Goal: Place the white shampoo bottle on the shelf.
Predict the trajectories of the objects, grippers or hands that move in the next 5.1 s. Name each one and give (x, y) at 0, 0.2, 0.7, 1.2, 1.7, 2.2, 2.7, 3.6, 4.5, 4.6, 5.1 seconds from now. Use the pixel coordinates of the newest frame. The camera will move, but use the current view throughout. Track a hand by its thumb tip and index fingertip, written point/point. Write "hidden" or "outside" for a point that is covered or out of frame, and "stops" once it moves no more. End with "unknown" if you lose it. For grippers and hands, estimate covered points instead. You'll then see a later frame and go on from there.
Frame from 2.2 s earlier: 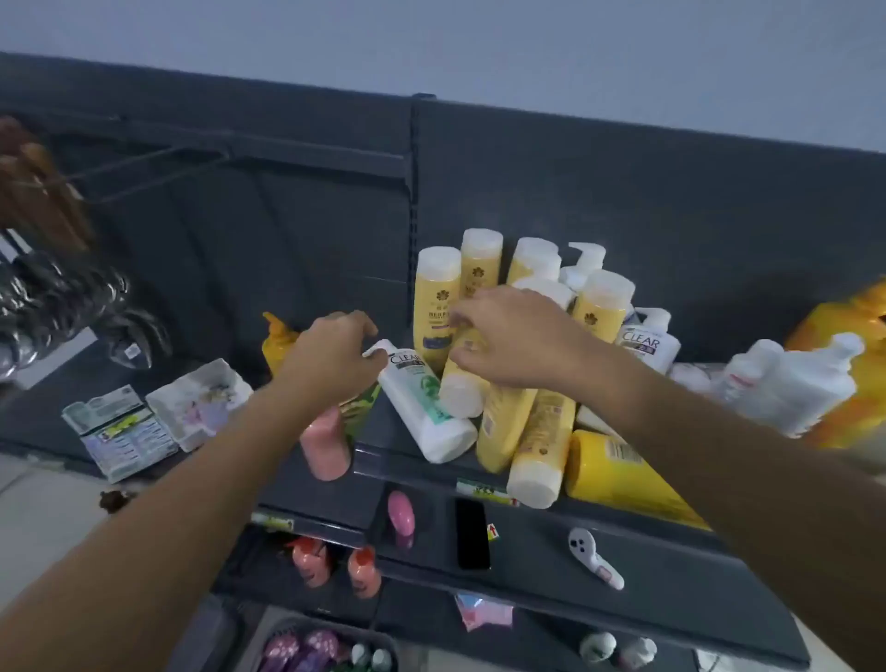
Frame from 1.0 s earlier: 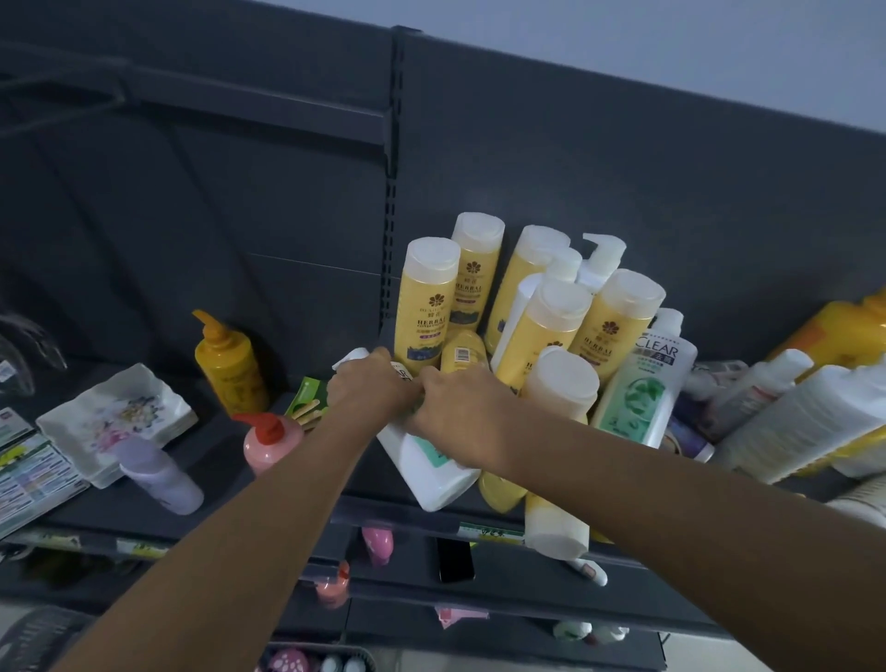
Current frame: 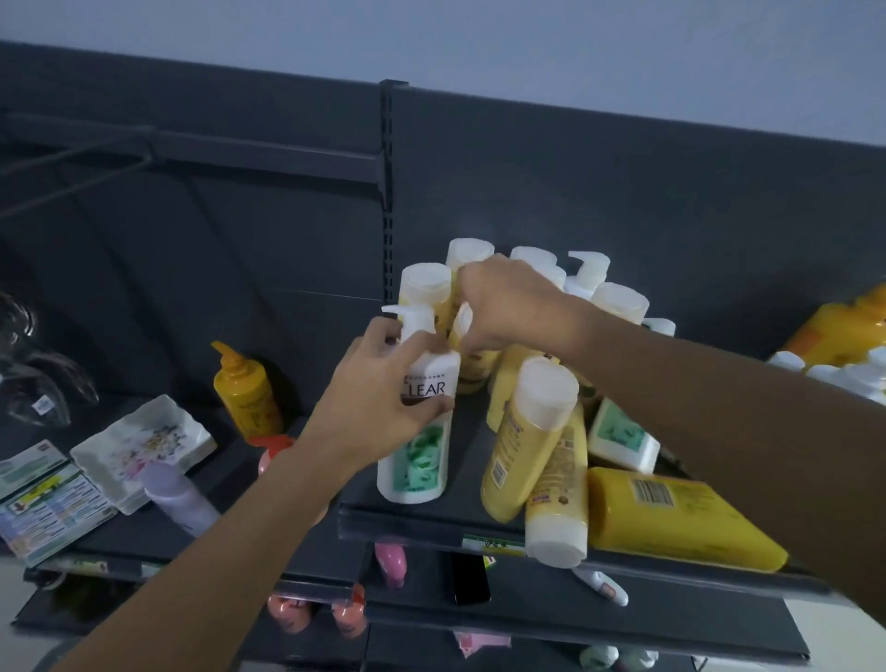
white Clear pump bottle: (418, 418) (429, 423) (435, 433) (450, 443) (439, 449) (420, 448) (472, 441) (528, 432) (565, 419) (565, 416) (556, 429)
yellow Herbal bottle with white cap: (473, 353) (474, 363) (462, 350) (453, 341) stops
yellow Herbal bottle with white cap: (526, 441) (526, 441) (526, 441) (526, 441) (523, 441) (470, 434) hidden hidden (469, 433) stops
yellow Herbal bottle with white cap: (558, 492) (558, 492) (558, 492) (558, 492) (558, 492) (558, 492) (567, 482) (605, 410) (725, 320) (761, 307) (679, 373)
left hand: (454, 405)/(444, 352) (461, 431)/(451, 377) (462, 452)/(424, 363) (478, 450)/(438, 368) (460, 457)/(448, 395) (460, 475)/(443, 370) (529, 464)/(492, 353) (611, 453)/(562, 358) (621, 424)/(586, 367) (622, 419)/(589, 359) (541, 374)/(543, 339)
right hand: (472, 342)/(483, 315) (461, 323)/(459, 295) (452, 332)/(452, 306) (506, 322)/(517, 309) (528, 420)/(532, 367) (455, 415)/(450, 365) (610, 596)/(561, 515) (619, 430)/(601, 374) (759, 279)/(742, 230) (801, 263)/(777, 210) (741, 331)/(709, 264)

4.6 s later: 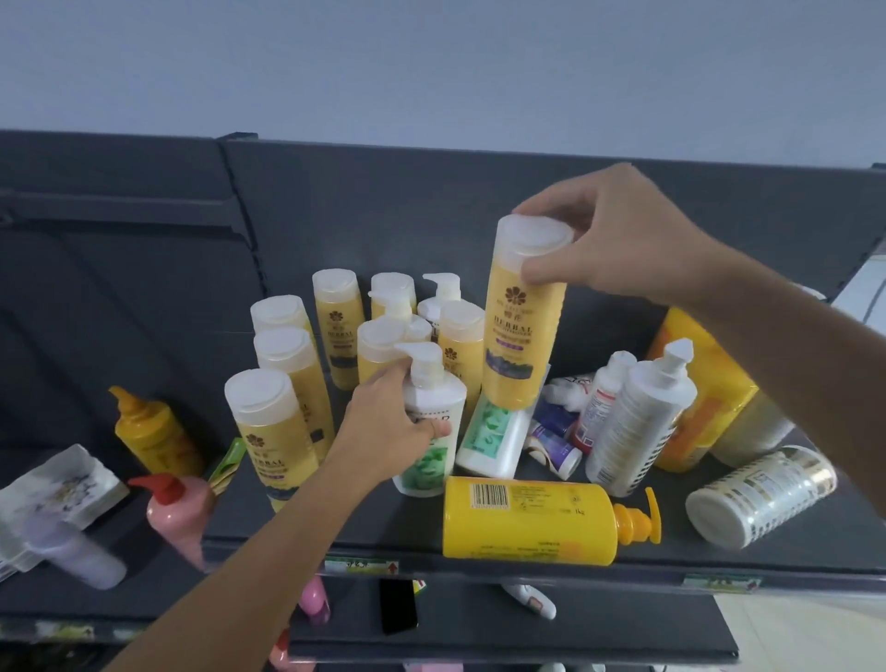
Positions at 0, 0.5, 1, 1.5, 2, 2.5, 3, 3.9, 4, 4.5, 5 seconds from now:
white Clear pump bottle: (404, 321) hidden hidden hidden (406, 322) (354, 309) (334, 202) (452, 330) (449, 340) (448, 354) (446, 346)
white Clear pump bottle: (496, 432) (496, 432) (496, 432) (496, 432) (496, 432) (496, 432) (496, 432) (502, 410) (501, 414) (500, 416) (501, 382)
yellow Herbal bottle with white cap: (523, 313) (419, 378) (344, 452) (343, 444) stops
yellow Herbal bottle with white cap: (462, 346) (462, 346) (462, 346) (459, 343) (456, 340) (415, 324) (397, 311) hidden hidden hidden hidden
left hand: (451, 427)/(424, 372) (339, 390)/(342, 357) (272, 424)/(280, 367) (319, 309)/(321, 301) (410, 312)/(414, 297) (361, 248)/(373, 233) (337, 90)/(353, 69) (465, 274)/(474, 255) (461, 296)/(471, 278) (453, 316)/(460, 292) (443, 370)/(448, 347)
right hand: (526, 272)/(511, 228) (423, 337)/(403, 281) (327, 439)/(325, 382) (354, 364)/(350, 330) (449, 334)/(450, 294) (411, 335)/(419, 309) (394, 314)/(394, 286) (522, 326)/(521, 316) (525, 327)/(524, 318) (517, 340)/(523, 340) (502, 319)/(501, 302)

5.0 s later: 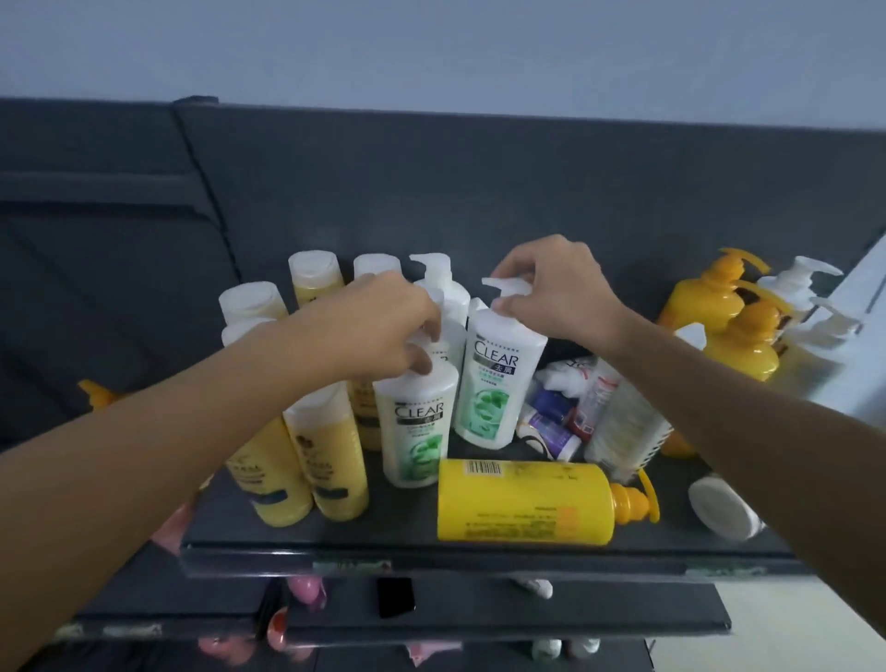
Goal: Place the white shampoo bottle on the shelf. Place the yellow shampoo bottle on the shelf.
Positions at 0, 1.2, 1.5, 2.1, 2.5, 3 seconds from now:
white Clear pump bottle: (417, 420) (397, 369) stops
white Clear pump bottle: (496, 371) (403, 459) (401, 469) stops
yellow Herbal bottle with white cap: (328, 454) (311, 459) (317, 423) stops
large yellow pump bottle: (530, 502) (530, 502) (530, 502) (519, 499) (533, 499) (750, 486)
left hand: (431, 362)/(437, 335) (335, 425)/(357, 355) (341, 406)/(355, 348) (567, 423)/(551, 413) (589, 428)/(570, 417) (678, 381)/(653, 372)
right hand: (496, 303)/(495, 284) (378, 418)/(370, 384) (400, 414)/(390, 354) (633, 522)/(625, 492) (648, 522)/(637, 490) (753, 432)/(734, 396)

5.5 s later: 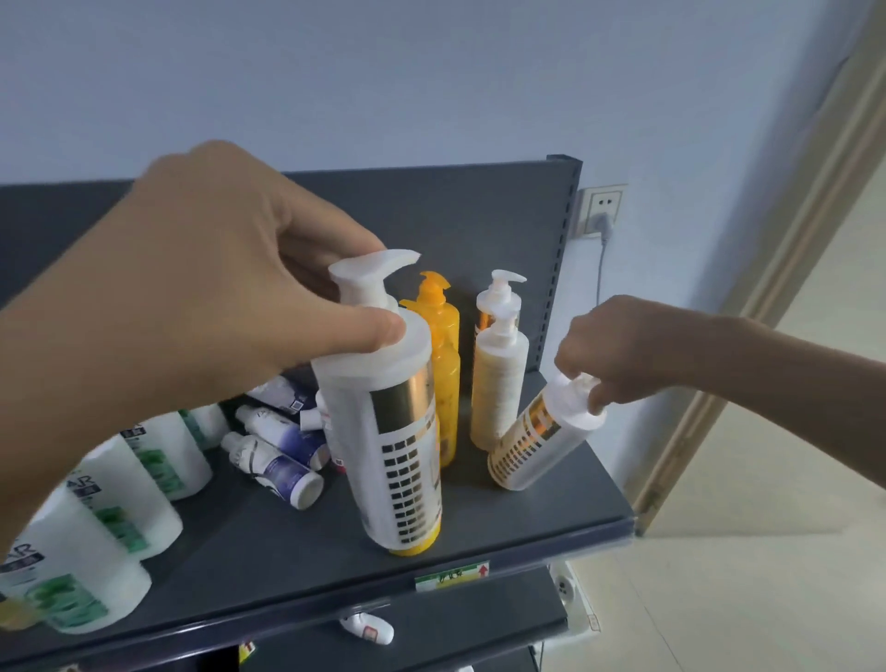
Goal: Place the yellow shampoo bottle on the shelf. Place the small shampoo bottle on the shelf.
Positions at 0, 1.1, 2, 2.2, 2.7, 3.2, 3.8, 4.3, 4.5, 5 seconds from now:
white and gold pump bottle: (385, 430) (525, 470) (541, 471) stops
white and gold pump bottle: (544, 434) (561, 407) (510, 382) stops
small white and purple Lux bottle: (274, 470) (274, 470) (274, 470) (274, 470) (274, 470) (268, 482) (278, 510) (269, 510) (219, 514) (183, 526)
small white and pink Dove bottle: (332, 405) (332, 405) (332, 405) (332, 405) (332, 405) (327, 431) (328, 467) (337, 465) (339, 469) (334, 480)
left hand: (428, 341)/(415, 278) (553, 412)/(542, 387) (532, 373)/(512, 345) (460, 340)/(448, 321) (204, 390)/(200, 385) (242, 473)/(269, 450) (255, 516)/(275, 473) (223, 526)/(240, 483) (207, 517)/(220, 472) (167, 518)/(187, 475)
right hand: (582, 404)/(572, 372) (552, 351)/(568, 342) (508, 318)/(516, 320) (476, 321)/(488, 320) (263, 351)/(281, 341) (328, 395)/(325, 381) (294, 426)/(324, 403) (314, 451)/(313, 411) (317, 451)/(313, 412) (309, 453)/(307, 423)

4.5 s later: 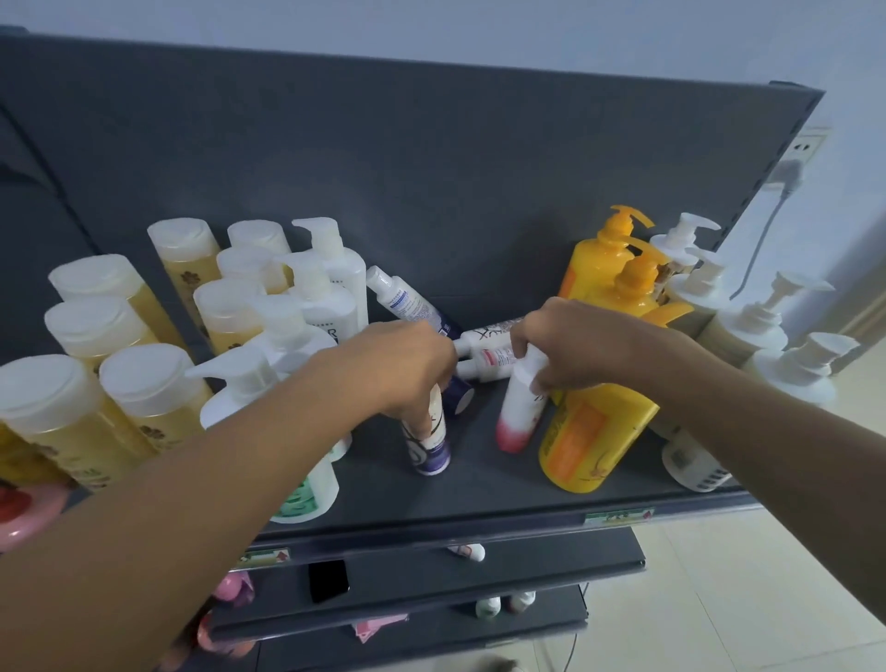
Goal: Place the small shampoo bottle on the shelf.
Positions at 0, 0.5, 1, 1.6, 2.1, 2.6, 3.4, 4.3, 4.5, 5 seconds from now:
small white and purple Lux bottle: (426, 432) (391, 440) (394, 416) stops
small white and pink Dove bottle: (523, 403) (524, 413) (533, 425) stops
small white and blue Dove bottle: (454, 392) (454, 392) (454, 392) (435, 383) (433, 395) (453, 372) (442, 391) (466, 424) stops
small white and pink Dove bottle: (491, 364) (491, 364) (491, 364) (514, 357) (509, 372) (538, 342) (518, 377) (522, 370) stops
small white and blue Dove bottle: (410, 303) (410, 303) (410, 303) (410, 303) (410, 303) hidden hidden (437, 320) (421, 306) (413, 301)
left hand: (427, 434)/(424, 392) (389, 431)/(395, 391) (425, 335)/(411, 341) (405, 346)/(419, 336) (403, 356)/(419, 346) (431, 358)/(439, 327) (445, 358)/(472, 350) (431, 290)/(423, 287) (385, 276)/(387, 269) (368, 271)/(384, 273)
right hand: (522, 383)/(509, 343) (525, 385)/(514, 354) (512, 373)/(513, 344) (471, 353)/(460, 340) (465, 381)/(460, 366) (522, 322)/(519, 312) (527, 349)/(522, 340) (495, 306)/(499, 304) (478, 319)/(470, 312) (458, 353)/(442, 348)

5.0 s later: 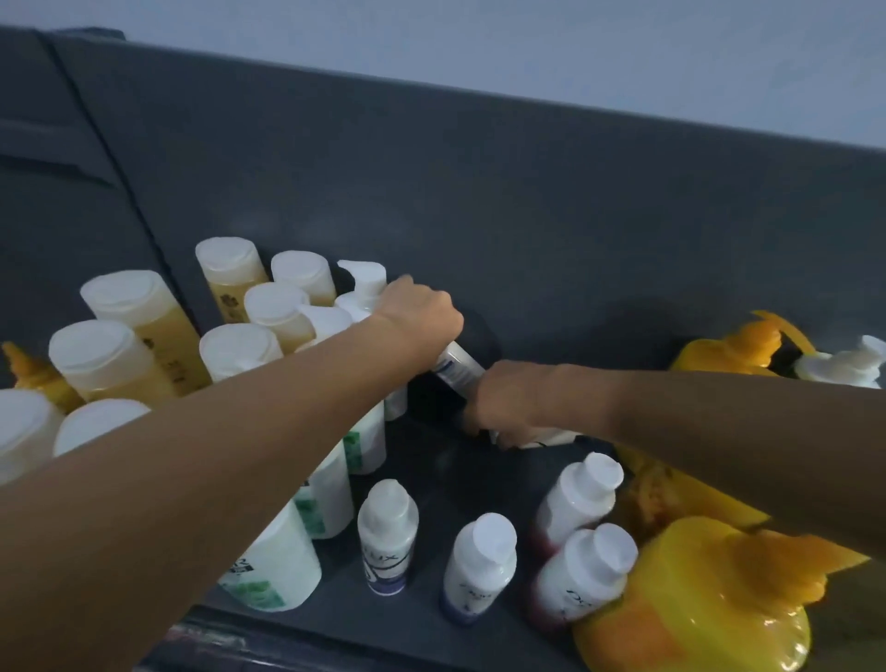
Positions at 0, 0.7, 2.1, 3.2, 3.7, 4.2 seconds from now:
large yellow pump bottle: (699, 603) (699, 603) (699, 603) (678, 615) (761, 626) (758, 605)
large yellow pump bottle: (678, 496) (678, 496) (678, 496) (759, 477) (785, 446) (715, 487)
small white and blue Dove bottle: (460, 371) (477, 395) (523, 468) stops
small white Lux bottle: (537, 436) (573, 416) (418, 451) (416, 462) stops
left hand: (413, 329)/(430, 335) (469, 346)/(461, 343) (361, 404)/(369, 375) (831, 625)/(776, 501) outside/(857, 497) (464, 439)/(459, 360)
right hand: (501, 442)/(484, 429) (579, 411)/(570, 399) (434, 437)/(418, 419) (818, 463)/(784, 379) (816, 419)/(773, 342) (592, 389)/(574, 336)

